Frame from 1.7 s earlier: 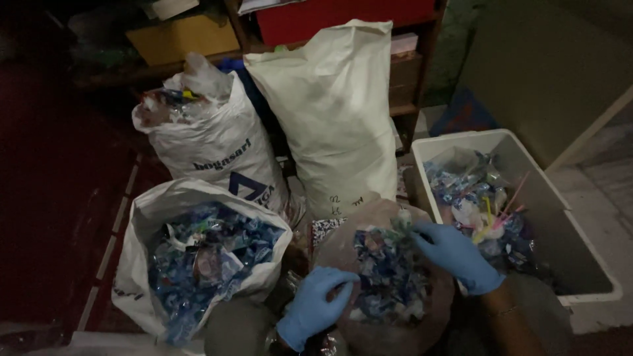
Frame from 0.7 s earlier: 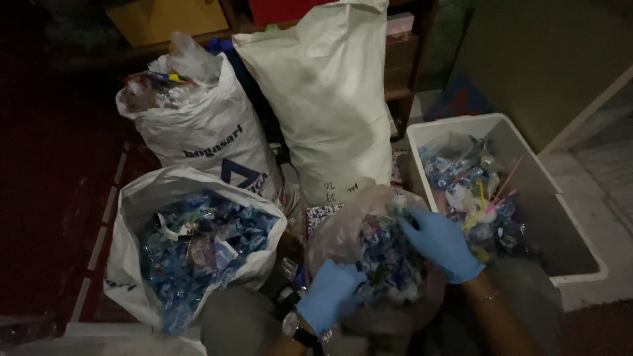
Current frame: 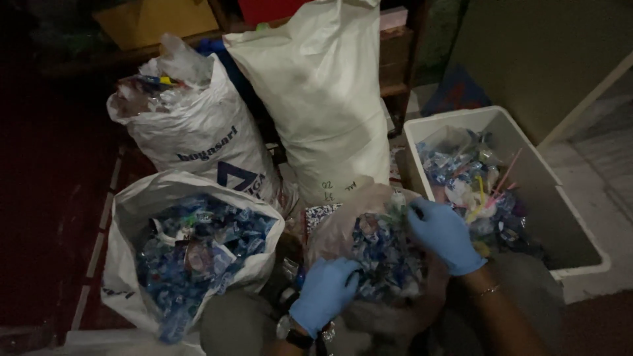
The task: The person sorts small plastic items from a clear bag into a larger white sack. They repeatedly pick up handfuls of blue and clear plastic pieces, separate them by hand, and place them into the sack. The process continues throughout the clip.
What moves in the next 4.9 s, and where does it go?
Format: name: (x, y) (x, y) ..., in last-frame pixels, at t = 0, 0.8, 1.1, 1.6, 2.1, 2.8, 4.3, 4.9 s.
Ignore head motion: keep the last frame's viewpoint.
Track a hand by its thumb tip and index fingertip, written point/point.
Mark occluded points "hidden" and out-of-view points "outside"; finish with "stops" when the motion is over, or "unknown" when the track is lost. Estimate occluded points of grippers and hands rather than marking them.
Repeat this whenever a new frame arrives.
bunch of clear and blue plastic labels: hidden hidden hidden (382, 223) (376, 222) (369, 218) (215, 233) (191, 260)
left hand: (354, 277)/(356, 272) (353, 268)/(349, 270) (357, 259)/(352, 262) (378, 234)/(379, 198) (361, 211)/(367, 209) (337, 205)/(341, 202) (186, 221)/(188, 217) (272, 229)/(271, 211)
right hand: (411, 215)/(416, 215) (383, 238)/(379, 235) (383, 231)/(381, 229) (394, 228)/(386, 216) (392, 229)/(393, 223) (413, 216)/(412, 215) (394, 217)/(389, 210) (387, 218)/(385, 216)

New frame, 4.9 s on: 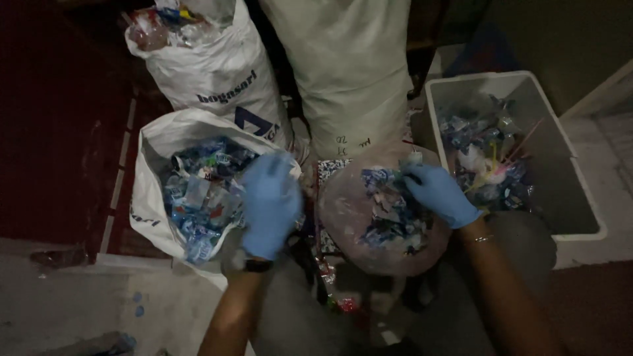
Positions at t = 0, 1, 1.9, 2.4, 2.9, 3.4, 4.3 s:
translucent pinkish plastic bag: (386, 212) (399, 214) (394, 213) (398, 216) (393, 210) (386, 213) (395, 209)
bunch of blue and white plastic labels: hidden (398, 179) (387, 173) (395, 175) (367, 170) (228, 148) hidden
left hand: (293, 173)/(293, 155) (386, 174)/(392, 159) (357, 166)/(358, 158) (384, 183)/(387, 158) (362, 165)/(360, 143) (190, 145)/(189, 128) (376, 184)/(388, 173)
right hand: (405, 175)/(403, 173) (413, 171)/(408, 163) (432, 165)/(435, 162) (415, 169)/(413, 162) (441, 163)/(438, 154) (425, 176)/(419, 160) (421, 169)/(417, 161)

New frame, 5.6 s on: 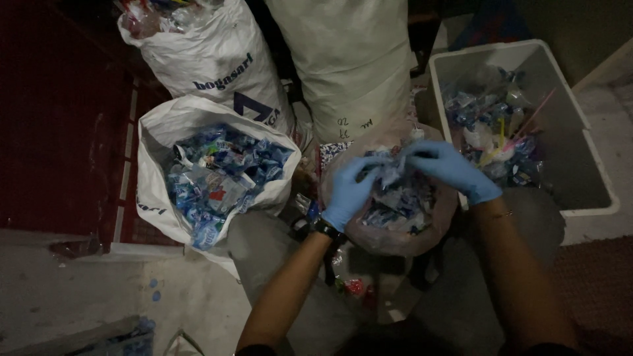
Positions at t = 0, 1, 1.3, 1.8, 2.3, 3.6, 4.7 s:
crumpled blue plastic label: (392, 168) (245, 119) (192, 157) hidden hidden hidden hidden
small blue plastic scrap: hidden hidden hidden hidden (382, 165) (362, 148) hidden
left hand: (382, 168)/(383, 159) (207, 114)/(208, 110) (151, 127)/(145, 127) (223, 164)/(222, 158) (320, 176)/(330, 166) (358, 152)/(353, 123) (341, 168)/(348, 154)
right hand: (408, 161)/(401, 155) (433, 137)/(429, 130) (420, 155)/(413, 148) (389, 167)/(380, 155) (389, 161)/(386, 154) (425, 131)/(418, 124) (381, 157)/(381, 151)

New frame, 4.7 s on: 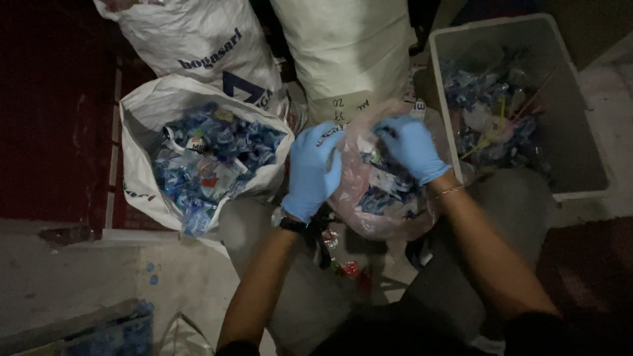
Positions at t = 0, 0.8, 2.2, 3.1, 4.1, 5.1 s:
small clear-blue plastic scrap: (381, 132) (314, 124) hidden hidden hidden hidden
green and white plastic wrapper: hidden hidden (410, 125) (400, 131) (402, 132) (397, 136)
clear printed plastic strip: hidden hidden hidden (377, 137) (375, 138) (344, 128)
left hand: (337, 146)/(343, 131) (306, 124)/(302, 115) (328, 138)/(326, 141) (374, 151)/(379, 137) (371, 154)/(380, 152) (318, 125)/(317, 119)
right hand: (379, 135)/(379, 129) (421, 105)/(416, 102) (424, 119)/(425, 114) (408, 120)/(409, 114) (413, 119)/(414, 112) (381, 139)/(387, 121)

